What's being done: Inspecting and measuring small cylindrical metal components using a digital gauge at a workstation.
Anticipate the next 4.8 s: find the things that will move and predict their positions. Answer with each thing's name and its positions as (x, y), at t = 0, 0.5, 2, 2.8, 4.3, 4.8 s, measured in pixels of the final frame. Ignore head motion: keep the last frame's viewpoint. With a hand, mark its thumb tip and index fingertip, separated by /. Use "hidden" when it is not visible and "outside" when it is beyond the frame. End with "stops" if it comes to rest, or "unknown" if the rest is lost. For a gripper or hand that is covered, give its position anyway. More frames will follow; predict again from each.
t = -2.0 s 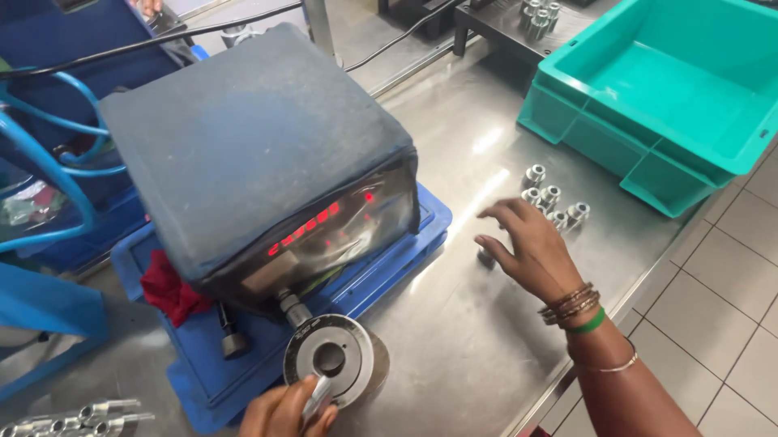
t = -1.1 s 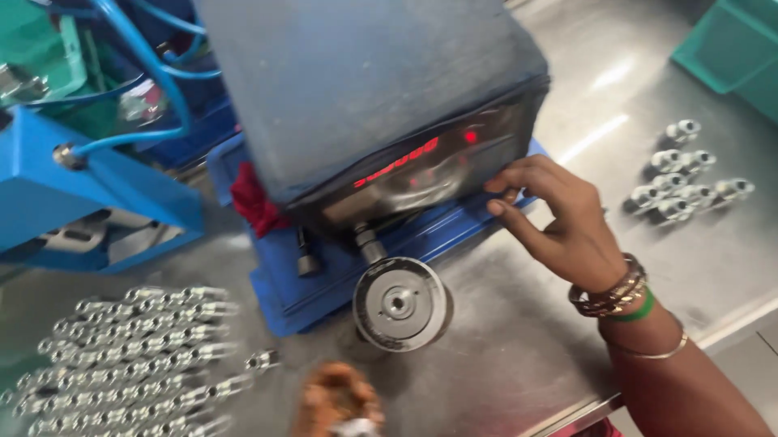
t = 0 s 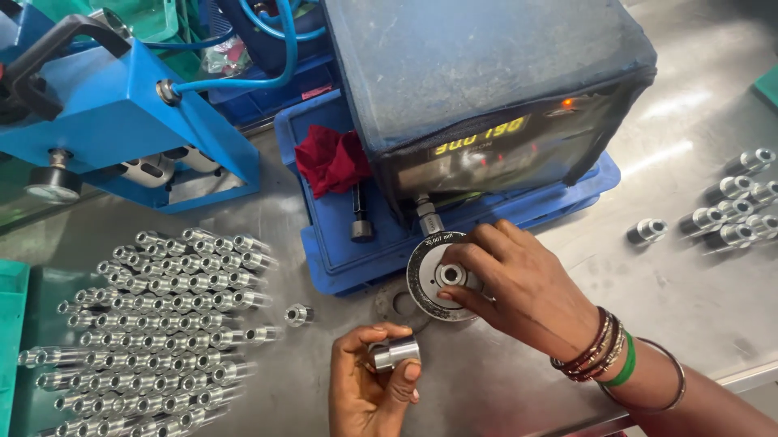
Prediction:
cylindrical steel component: (451, 276) (542, 248) (573, 251) stops
cylindrical steel component: (395, 354) (447, 284) (442, 270) (515, 237) hidden hidden
cylindrical steel component: (345, 366) (345, 366) (383, 362) (438, 287) (430, 270) (443, 267)
cylindrical steel component: (298, 316) (298, 316) (298, 316) (298, 316) (312, 344) (321, 346)
left hand: (416, 364)/(387, 336) (464, 308)/(444, 276) (402, 366)/(393, 351) (461, 301)/(430, 271) (313, 347)/(305, 330) (326, 343)/(303, 331)
right hand: (445, 296)/(448, 260) (537, 263)/(550, 229) (448, 291)/(432, 253) (518, 257)/(532, 218) (456, 276)/(446, 238) (447, 285)/(440, 253)

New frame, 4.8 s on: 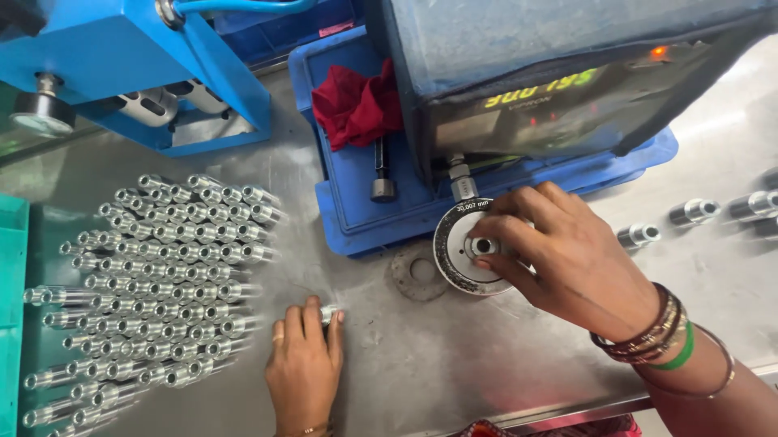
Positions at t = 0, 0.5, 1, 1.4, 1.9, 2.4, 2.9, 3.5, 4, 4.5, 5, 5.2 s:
cylindrical steel component: (484, 246) (488, 246) (613, 271) (619, 286) (619, 286) (619, 286) (619, 286) hidden hidden hidden hidden hidden
cylindrical steel component: (328, 316) (337, 301) (410, 273) (481, 245) (488, 247) (487, 247) (585, 276) hidden hidden hidden (567, 267) (568, 265)
cylindrical steel component: hidden hidden hidden (403, 325) (360, 344) (382, 299) (424, 277) (475, 249) (477, 251) (479, 260) (563, 293) (555, 288)
cylindrical steel component: hidden hidden hidden hidden hidden hidden hidden (240, 323) (258, 348) (358, 312) hidden hidden
left hand: (335, 313)/(310, 300) (352, 310)/(330, 285) (482, 270)/(491, 228) (404, 268)/(411, 248) (371, 343)/(357, 324) (410, 304)/(389, 276) (503, 273)/(502, 234) (279, 324)/(253, 312) (273, 340)/(245, 341) (377, 325)/(351, 295) (498, 278)/(490, 235) (494, 277)/(492, 232)
right hand: (481, 266)/(478, 229) (483, 264)/(491, 226) (610, 280)/(630, 253) (581, 264)/(588, 229) (490, 265)/(487, 229) (490, 263)/(493, 223) (589, 285)/(604, 256) (505, 267)/(498, 226) (482, 268)/(482, 234) (492, 272)/(495, 231) (576, 308)/(576, 274) (573, 300)/(566, 269)

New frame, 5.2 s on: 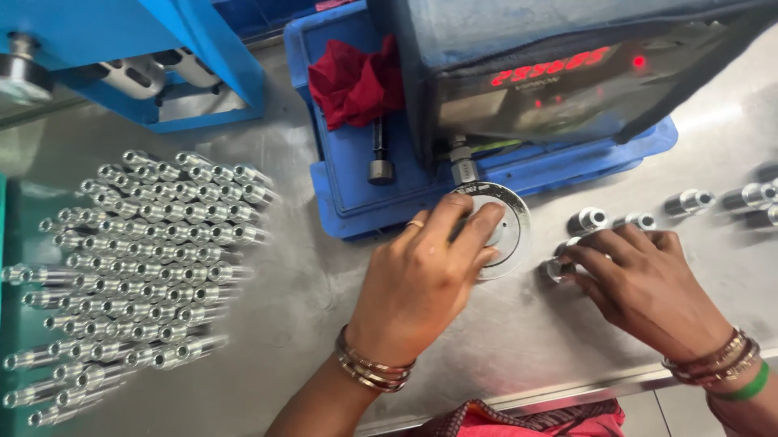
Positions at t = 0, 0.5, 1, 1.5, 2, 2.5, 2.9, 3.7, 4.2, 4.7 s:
cylindrical steel component: (689, 203) (689, 203) (737, 146) hidden hidden hidden hidden hidden hidden hidden
cylindrical steel component: (556, 271) (591, 247) hidden hidden hidden hidden hidden hidden hidden hidden
cylindrical steel component: hidden hidden hidden (363, 317) (359, 309) (363, 306) (363, 292) (362, 294) (368, 287) (367, 285)
left hand: (496, 257)/(496, 209) (481, 248)/(499, 211) (466, 248)/(499, 212) (349, 270)/(371, 267) (356, 310)/(352, 295) (366, 304)/(356, 287) (382, 299)/(353, 272) (377, 294)/(357, 278) (382, 286)/(363, 273) (375, 282)/(361, 270)
right hand: (571, 285)/(565, 253) (582, 248)/(590, 224) (693, 193)/(705, 190) (623, 207)/(639, 184) (494, 245)/(483, 213) (496, 257)/(483, 222) (479, 250)/(496, 217) (472, 259)/(495, 218) (488, 262)/(483, 211) (491, 250)/(491, 233)

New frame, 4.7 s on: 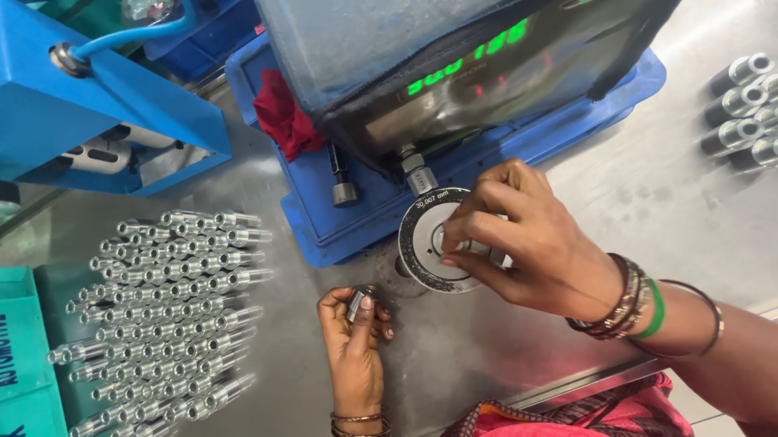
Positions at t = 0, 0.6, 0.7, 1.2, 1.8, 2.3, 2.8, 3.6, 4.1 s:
cylindrical steel component: (450, 239) (450, 239) (448, 241) (451, 240) (449, 240) (453, 239) (451, 239) (450, 245) (600, 157)
cylindrical steel component: (360, 305) (360, 304) (359, 303) (360, 302) (361, 302) (361, 302) (361, 303) (357, 309) (446, 259)
left hand: (366, 302)/(353, 291) (365, 300)/(352, 289) (364, 300)/(351, 289) (364, 299)/(352, 288) (364, 300)/(352, 288) (364, 300)/(353, 289) (365, 301)/(353, 290) (361, 306)/(350, 296) (460, 279)/(442, 244)
right hand: (458, 260)/(448, 246) (451, 264)/(446, 239) (442, 263)/(440, 233) (468, 252)/(449, 227) (448, 260)/(476, 240) (452, 261)/(458, 231) (447, 258)/(438, 236) (456, 271)/(443, 239) (587, 186)/(650, 187)

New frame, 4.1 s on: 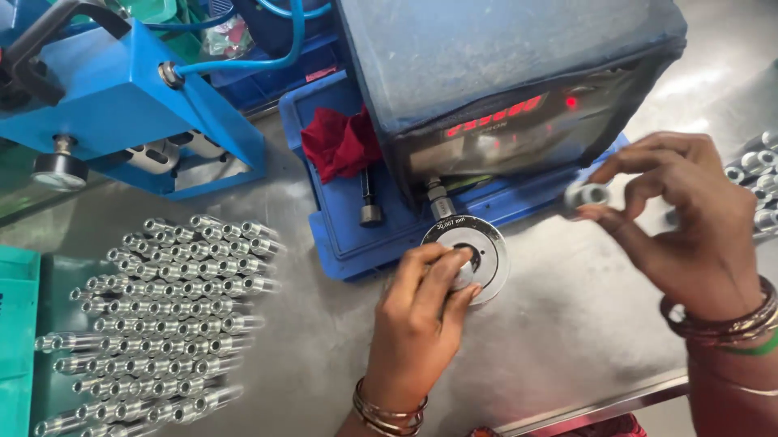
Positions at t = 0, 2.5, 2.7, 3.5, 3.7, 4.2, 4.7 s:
cylindrical steel component: (588, 197) (633, 216) stops
cylindrical steel component: (463, 267) (478, 255) (470, 257) (601, 218) (589, 244) (589, 238) (589, 230)
cylindrical steel component: hidden hidden (298, 374) (405, 292) (455, 254) (470, 256) (455, 261)
right hand: (579, 217)/(627, 217) (490, 283)/(473, 259) (477, 280)/(463, 258) (599, 230)/(639, 228) (593, 253)/(616, 246) (505, 248)/(512, 216) (471, 278)/(465, 266)

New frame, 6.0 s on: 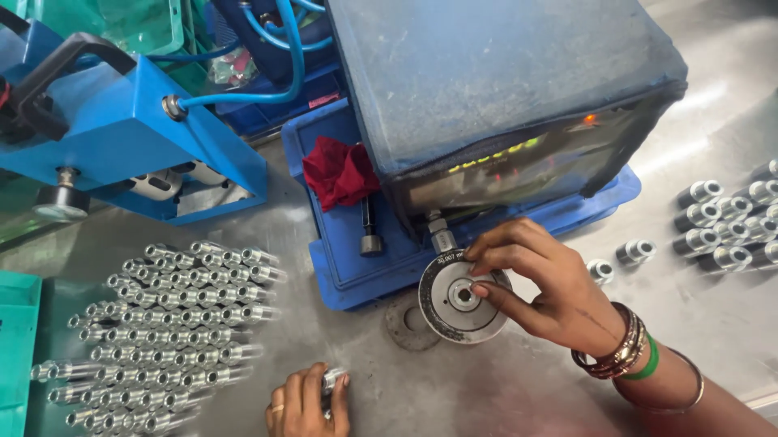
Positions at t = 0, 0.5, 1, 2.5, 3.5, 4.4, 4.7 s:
cylindrical steel component: (464, 295) (466, 294) (470, 290) (578, 303) stops
cylindrical steel component: (332, 380) (343, 382) (356, 376) (472, 298) (466, 291) (561, 270) (559, 256)
cylindrical steel component: hidden hidden hidden (400, 340) (361, 354) (428, 308) (462, 285)
cylindrical steel component: hidden hidden hidden (395, 382) (373, 386) (392, 359) (403, 343)
left hand: (342, 378)/(321, 369) (353, 397)/(328, 373) (365, 376)/(342, 353) (393, 301)/(397, 287) (347, 359)/(351, 347) (481, 305)/(470, 271) (394, 306)/(393, 288)
right hand: (475, 291)/(478, 269) (473, 316)/(458, 285) (469, 308)/(461, 279) (578, 300)/(580, 277) (467, 312)/(462, 291) (560, 279)/(586, 271) (562, 268)/(567, 255)

